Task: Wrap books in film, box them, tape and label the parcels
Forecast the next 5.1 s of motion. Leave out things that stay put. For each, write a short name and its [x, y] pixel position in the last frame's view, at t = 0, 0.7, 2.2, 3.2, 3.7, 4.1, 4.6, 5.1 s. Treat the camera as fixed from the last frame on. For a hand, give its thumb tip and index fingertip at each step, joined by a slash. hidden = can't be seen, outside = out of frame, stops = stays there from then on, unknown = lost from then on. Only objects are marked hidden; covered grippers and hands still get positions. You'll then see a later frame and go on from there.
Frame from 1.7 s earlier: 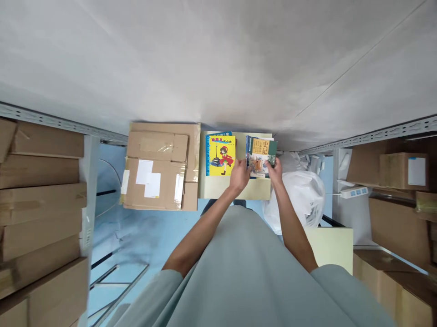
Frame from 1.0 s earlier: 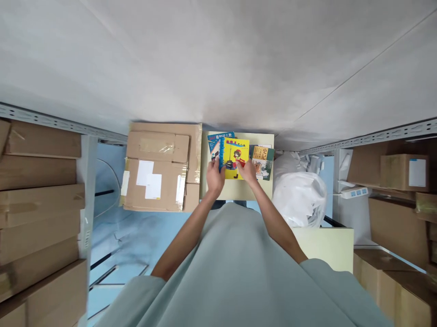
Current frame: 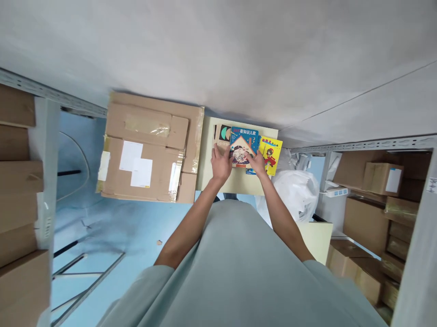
blue picture book: [244, 148] [231, 142] hidden [237, 145] stops
yellow and purple cartoon book: hidden [215, 144] [200, 161] outside outside outside outside outside
left hand: [233, 157]/[229, 146] [233, 161]/[225, 147] [179, 164]/[184, 160] outside outside outside/[344, 316] outside outside

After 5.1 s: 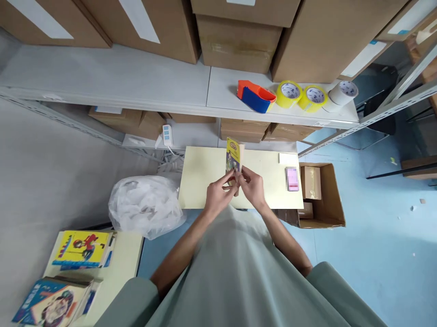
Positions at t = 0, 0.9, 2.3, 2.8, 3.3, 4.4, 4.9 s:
yellow and purple cartoon book: [234, 159] [240, 181] [248, 176] [245, 178] [227, 178] [201, 165] [201, 165]
left hand: [241, 183]/[236, 170] [236, 175]/[227, 175] [250, 168]/[237, 179] [231, 169]/[236, 174] [222, 186]/[214, 175] [146, 199]/[144, 190] [132, 197]/[136, 198]
right hand: [235, 171]/[232, 170] [263, 175]/[259, 173] [275, 167]/[275, 181] [285, 167]/[264, 172] [245, 184]/[241, 167] [197, 185]/[205, 182] [181, 188]/[187, 185]

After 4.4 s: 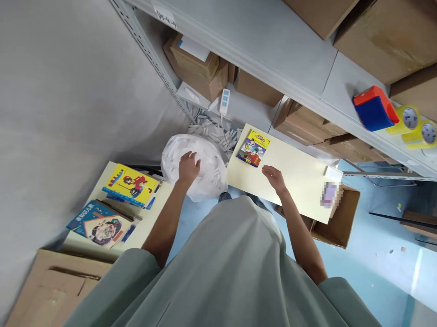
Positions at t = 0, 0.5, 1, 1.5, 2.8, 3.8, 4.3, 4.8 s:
translucent white wrapping sheet: hidden [188, 158] [185, 154] [177, 154] [294, 146] [291, 202] [286, 176] [289, 170]
left hand: [201, 161]/[199, 152] [188, 154]/[189, 155] [181, 148]/[178, 138] [181, 136]/[178, 126] [263, 155]/[253, 151] [313, 196]/[304, 189] unknown
right hand: [260, 170]/[261, 168] [248, 167]/[249, 165] [195, 162]/[195, 142] [192, 139]/[199, 140] [333, 137]/[310, 144] [282, 177]/[282, 180] [317, 183]/[313, 185] [315, 192]/[312, 196]

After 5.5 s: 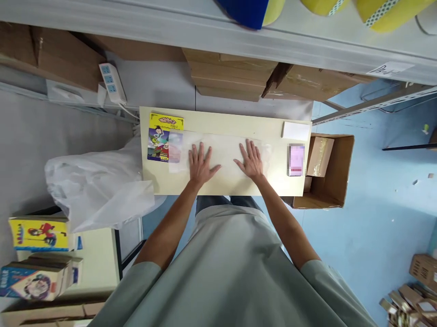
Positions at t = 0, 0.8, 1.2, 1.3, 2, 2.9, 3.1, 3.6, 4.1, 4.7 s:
yellow and purple cartoon book: [165, 137] [165, 137] [165, 137] [165, 137] [166, 140] [123, 139] [140, 134] outside [211, 156] [250, 161]
left hand: [222, 164]/[210, 147] [218, 159]/[211, 144] [208, 159]/[200, 143] [192, 154]/[183, 139] [164, 144]/[154, 143] [110, 149]/[98, 151] [134, 145]/[116, 146] outside [202, 158]/[193, 160] [245, 163]/[236, 166]
right hand: [234, 160]/[241, 144] [241, 163]/[249, 148] [246, 165]/[255, 149] [239, 167]/[247, 149] [182, 165]/[188, 150] [186, 160]/[185, 148] [198, 166]/[195, 152] [205, 171]/[200, 159] [243, 170]/[243, 161] [260, 171]/[259, 169]

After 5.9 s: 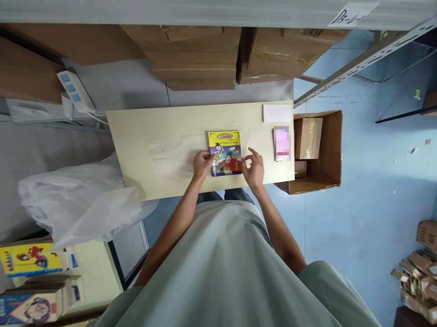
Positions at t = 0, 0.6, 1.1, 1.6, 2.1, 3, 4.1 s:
yellow and purple cartoon book: [225, 153] [225, 152] [226, 151] [226, 148] [215, 153] [194, 154] [220, 154]
translucent white wrapping sheet: [198, 156] [194, 156] [195, 156] [196, 156] [184, 156] [185, 157] [215, 155]
left hand: [217, 154]/[211, 155] [227, 161]/[210, 150] [233, 162]/[228, 159] [236, 166]/[227, 159] [212, 170]/[210, 165] [178, 170]/[174, 162] [205, 163]/[208, 153]
right hand: [243, 158]/[241, 160] [235, 149]/[231, 144] [234, 134]/[240, 137] [234, 133]/[231, 127] [212, 145]/[209, 137] [192, 142]/[192, 128] [218, 164]/[220, 160]

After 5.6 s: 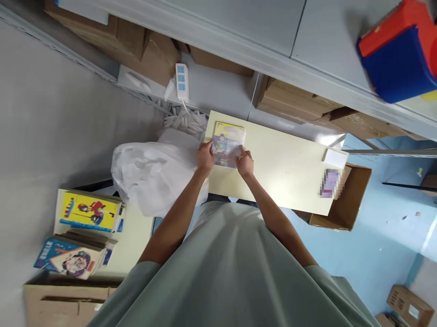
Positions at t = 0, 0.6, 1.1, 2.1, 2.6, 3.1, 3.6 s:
flattened cardboard box with white labels: [68, 314] [68, 314] [68, 314] [100, 318] [94, 321] outside outside
left hand: [210, 153]/[214, 141] [203, 159]/[207, 149] [172, 264]/[169, 249] [148, 319]/[124, 313] [141, 325]/[125, 315] outside outside
right hand: [239, 158]/[240, 146] [237, 160]/[239, 153] [201, 230]/[201, 214] outside outside outside outside

